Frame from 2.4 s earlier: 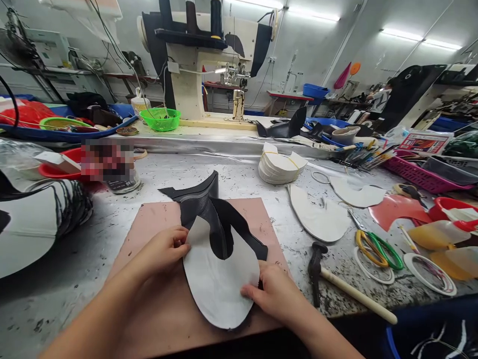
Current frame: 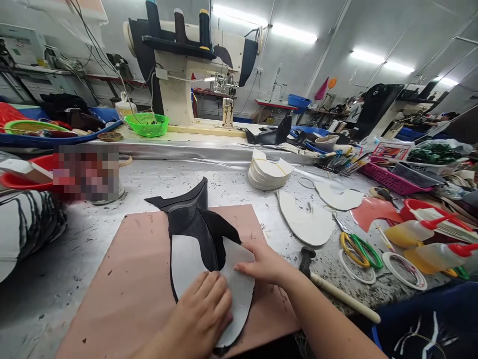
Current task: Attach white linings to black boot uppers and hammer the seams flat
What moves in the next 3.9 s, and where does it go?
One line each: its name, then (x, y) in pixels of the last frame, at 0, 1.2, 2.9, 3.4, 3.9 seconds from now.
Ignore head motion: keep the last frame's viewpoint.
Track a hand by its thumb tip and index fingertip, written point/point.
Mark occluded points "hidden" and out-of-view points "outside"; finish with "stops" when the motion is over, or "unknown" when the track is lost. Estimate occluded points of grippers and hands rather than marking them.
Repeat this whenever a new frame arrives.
left hand: (230, 309)/(230, 297) (238, 264)/(238, 241) (163, 314)/(170, 324) unknown

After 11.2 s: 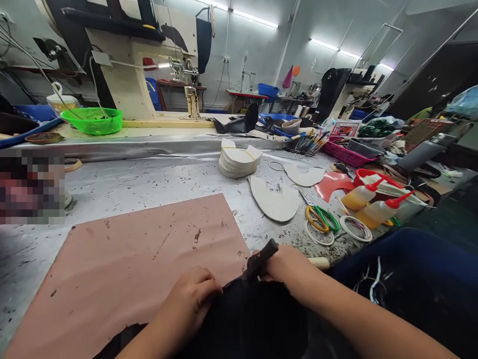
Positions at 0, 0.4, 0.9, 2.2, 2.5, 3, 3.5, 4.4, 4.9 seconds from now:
black boot upper: (243, 324) (238, 321) (230, 315) (220, 329) (222, 334) (214, 339) outside outside outside
wooden-handled hammer: (278, 261) (268, 257) (278, 264) (248, 276) (249, 269) (241, 270) (218, 286) (175, 321) (168, 327)
left hand: (212, 287)/(220, 300) (217, 291)/(223, 298) (214, 292)/(222, 300) (199, 294)/(211, 302) (197, 306)/(209, 308) (188, 340)/(209, 325) (119, 346)/(133, 343) outside (110, 357)/outside
right hand: (266, 270)/(259, 271) (254, 270)/(247, 273) (265, 288)/(253, 294) (240, 278)/(233, 284) (233, 273)/(227, 281) (226, 278)/(219, 287) (210, 301)/(203, 311) (177, 321)/(166, 333) (168, 325)/(159, 337)

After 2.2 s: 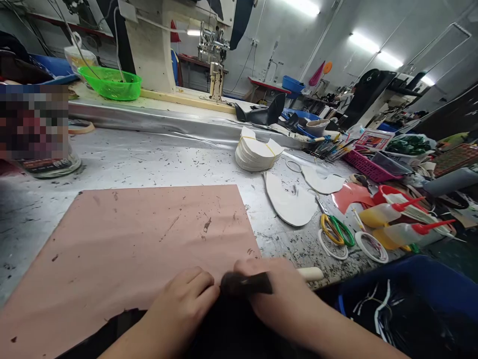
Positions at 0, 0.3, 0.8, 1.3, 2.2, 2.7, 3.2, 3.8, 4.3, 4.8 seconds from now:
black boot upper: (228, 331) (230, 337) (222, 343) outside outside outside outside outside outside outside
wooden-handled hammer: (265, 280) (269, 273) (258, 273) (233, 286) (183, 317) (175, 322) (163, 329) (152, 326) (143, 327) (117, 342)
left hand: (208, 289)/(218, 299) (205, 302)/(216, 305) (195, 339)/(216, 325) (118, 330)/(133, 329) (108, 352)/(123, 358) (108, 340)/(115, 352) (103, 345)/(113, 350) outside outside outside
right hand: (252, 279)/(243, 284) (246, 272)/(239, 280) (238, 277)/(229, 284) (219, 299)/(211, 308) (183, 314)/(169, 324) (172, 317)/(161, 327) (160, 323)/(149, 336) (150, 316)/(138, 331) (144, 326)/(130, 339) (122, 333)/(112, 345)

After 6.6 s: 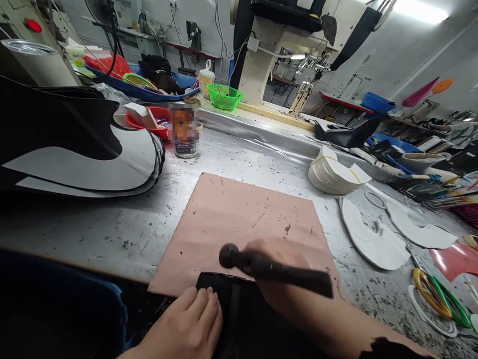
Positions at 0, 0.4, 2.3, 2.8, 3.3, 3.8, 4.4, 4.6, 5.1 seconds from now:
black boot upper: (254, 324) (284, 322) hidden (268, 188) (268, 188) (268, 188) (268, 188) (268, 191) (267, 193)
white U-shaped lining: (376, 244) (376, 244) (374, 216) (379, 216) (405, 225) (445, 231) (291, 259) (289, 261) (278, 257)
wooden-handled hammer: (276, 269) (361, 275) (397, 292) stops
left hand: (212, 324)/(221, 308) (233, 287)/(236, 284) unknown
right hand: (254, 263)/(246, 272) (333, 267)/(320, 258) (363, 243)/(367, 233) (370, 226)/(372, 227) outside (448, 278)/(418, 262) (315, 274)/(302, 273) (309, 276)/(300, 272) (304, 274)/(310, 278)

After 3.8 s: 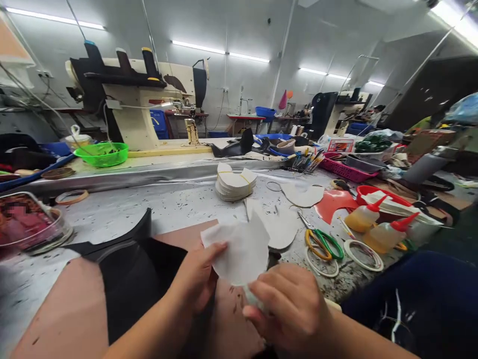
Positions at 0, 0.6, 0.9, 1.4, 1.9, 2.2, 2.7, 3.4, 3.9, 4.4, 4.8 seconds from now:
black boot upper: (138, 277) (138, 277) (140, 266) (142, 267) (147, 270) (141, 273) (131, 271) (134, 264) stops
white U-shaped lining: (239, 251) (158, 355) (167, 352) (158, 353) (165, 357) outside (163, 357) (161, 338) (159, 335) (158, 335) (157, 339)
left hand: (233, 240)/(234, 231) (133, 339)/(145, 325) (125, 328)/(128, 328) (112, 308)/(120, 311) (115, 310)/(108, 328) (114, 310)/(106, 321) outside/(165, 320) outside/(199, 342) (201, 353)/(199, 311) (192, 317)/(193, 292) (193, 303)/(194, 276)
right hand: (242, 305)/(242, 286) (184, 358)/outside (191, 356)/(187, 354) (195, 351)/(200, 352) unknown

